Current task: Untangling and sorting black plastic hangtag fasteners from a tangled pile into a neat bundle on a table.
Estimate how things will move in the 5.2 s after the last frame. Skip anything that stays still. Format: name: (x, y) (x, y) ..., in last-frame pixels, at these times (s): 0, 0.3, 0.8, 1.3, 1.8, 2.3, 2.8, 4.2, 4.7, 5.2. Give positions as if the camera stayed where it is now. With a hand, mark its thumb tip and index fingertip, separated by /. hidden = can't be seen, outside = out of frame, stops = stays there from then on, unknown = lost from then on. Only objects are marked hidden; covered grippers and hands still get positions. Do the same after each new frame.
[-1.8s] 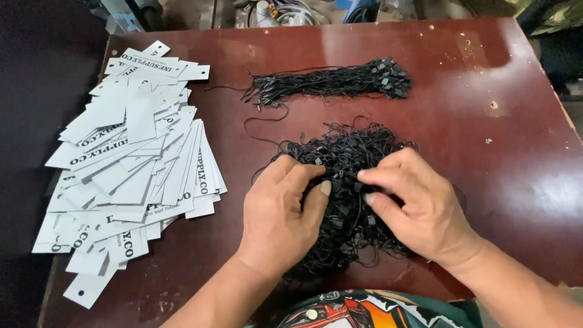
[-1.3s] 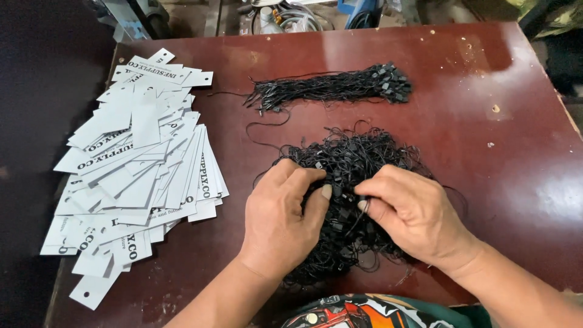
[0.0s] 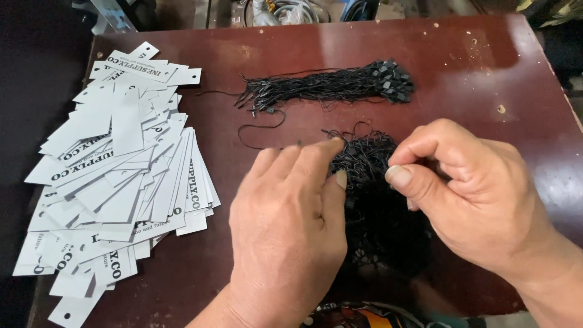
black hangtag string fastener: (384, 173) (378, 172) (397, 159) (400, 158) (384, 165) (397, 176) (408, 156) (474, 122) (419, 143) (385, 92)
left hand: (337, 170)/(337, 146) (345, 185)/(340, 156) (370, 181)/(370, 183) (355, 192)/(360, 202) (375, 193)/(366, 211) (385, 199)/(384, 206) (350, 199)/(351, 201) (327, 197)/(330, 196) (392, 182)/(393, 192) (261, 144)/(273, 153)
right hand: (391, 170)/(401, 173) (387, 172)/(384, 166) (430, 137)/(447, 123) (446, 122)/(435, 112) (397, 159)/(395, 157) (408, 159)/(397, 148) (464, 109)/(452, 100) unknown

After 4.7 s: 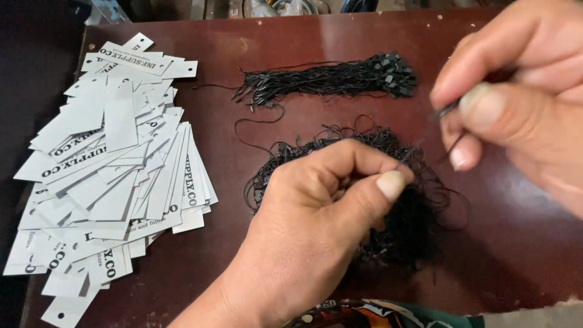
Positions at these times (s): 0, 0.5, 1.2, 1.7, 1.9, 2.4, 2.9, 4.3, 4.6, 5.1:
black hangtag string fastener: (428, 137) (390, 84) (347, 90) (341, 134) (340, 152) (356, 121) (341, 51) (334, 68) (334, 68) hidden
left hand: (399, 177)/(399, 188) (261, 137)/(274, 146) (250, 99)/(249, 121) (292, 152)/(300, 154) (288, 155)/(285, 171) (339, 113)/(324, 133) (224, 27)/(227, 60) (259, 74)/(262, 76) (259, 75)/(264, 73) (244, 71)/(252, 67)

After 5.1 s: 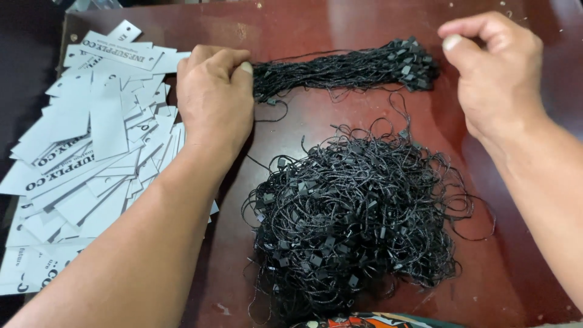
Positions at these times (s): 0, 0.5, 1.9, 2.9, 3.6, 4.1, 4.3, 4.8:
black hangtag string fastener: hidden (413, 152) (397, 121) (343, 107) stops
left hand: (241, 64)/(250, 58) (314, 138)/(326, 119) (329, 132)/(338, 162) (261, 116)/(263, 128) stops
right hand: (451, 41)/(443, 28) (428, 149)/(423, 146) (471, 117)/(464, 96) (429, 93)/(420, 89) (431, 93)/(424, 90) (426, 96)/(420, 91) (428, 93)/(421, 89) (428, 96)/(420, 84)

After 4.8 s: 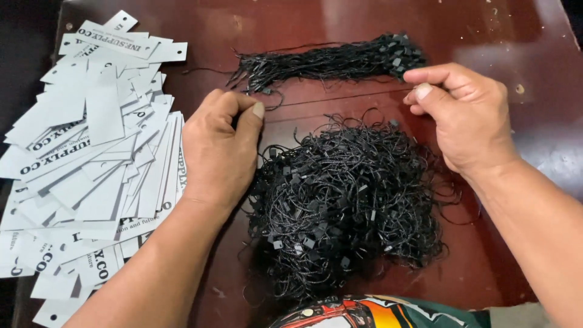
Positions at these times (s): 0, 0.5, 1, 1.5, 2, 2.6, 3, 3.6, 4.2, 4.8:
black hangtag string fastener: (335, 97) (337, 97) (345, 65) (340, 49) (337, 49) hidden hidden hidden hidden hidden
left hand: (256, 107)/(257, 116) (252, 108)/(258, 106) (253, 79)/(253, 87) (258, 62)/(251, 72) (260, 64)/(258, 68) (239, 59)/(242, 48) (300, 150)/(287, 131) (300, 149)/(286, 132) (297, 149)/(285, 131) (294, 146)/(284, 130)
right hand: (417, 87)/(409, 75) (418, 88)/(421, 77) (441, 33)/(444, 30) (423, 35)/(422, 31) (419, 39)/(413, 37) (453, 52)/(447, 40) (418, 118)/(409, 110) (419, 119)/(408, 114) (430, 110)/(427, 107) (436, 104)/(424, 100)

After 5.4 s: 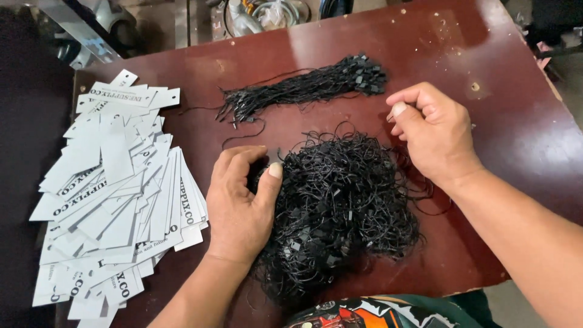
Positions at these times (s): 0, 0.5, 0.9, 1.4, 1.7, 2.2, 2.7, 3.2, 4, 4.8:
black hangtag string fastener: hidden hidden hidden (370, 146) (370, 108) (375, 96) (418, 91) (423, 62) (358, 138) (383, 108)
tangled pile of black fasteners: (330, 208) (330, 208) (330, 208) (333, 212) (332, 211) (330, 210) (337, 215) (327, 213) (317, 198) (331, 200)
left hand: (275, 164)/(265, 151) (276, 166)/(266, 152) (265, 162)/(260, 146) (375, 154)/(368, 102) (347, 159)/(342, 167) (329, 182)/(294, 167) (328, 182)/(302, 125) (335, 189)/(304, 177) (247, 174)/(251, 178) (361, 161)/(327, 94)
right hand: (401, 108)/(390, 104) (402, 109)/(390, 104) (397, 112)/(390, 106) (356, 129)/(352, 121) (406, 43)/(408, 46) (435, 7)/(446, 37) (482, 44)/(474, 37) (475, 42)/(481, 79) (449, 108)/(439, 97) (404, 66)/(389, 59)

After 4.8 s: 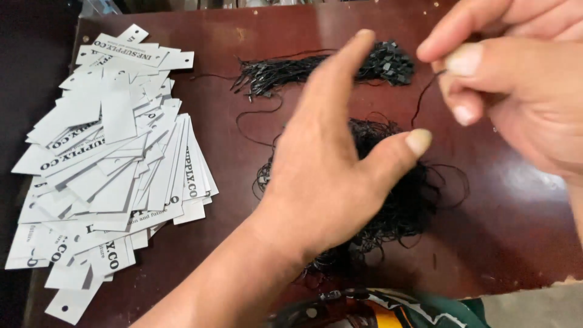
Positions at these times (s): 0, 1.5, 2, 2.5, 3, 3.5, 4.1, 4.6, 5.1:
black hangtag string fastener: (424, 93) (379, 112) (334, 120) (343, 61) (333, 59) (331, 59) hidden hidden hidden
black hangtag string fastener: hidden hidden hidden hidden hidden hidden hidden (390, 159) (384, 126)
left hand: (413, 137)/(375, 64) (326, 136)/(321, 162) (246, 133)/(248, 143) (270, 74)/(263, 89) (256, 65)/(258, 74) (255, 69)/(258, 78) (248, 70)/(251, 67) (326, 135)/(331, 132) (390, 156)/(373, 110)
right hand: (458, 47)/(440, 39) (428, 56)/(449, 45) (416, 106)/(421, 98) (424, 50)/(429, 48) (407, 45)/(420, 50) (407, 55)/(420, 59) (434, 73)/(431, 62) (397, 164)/(395, 161) (392, 128)/(386, 117)

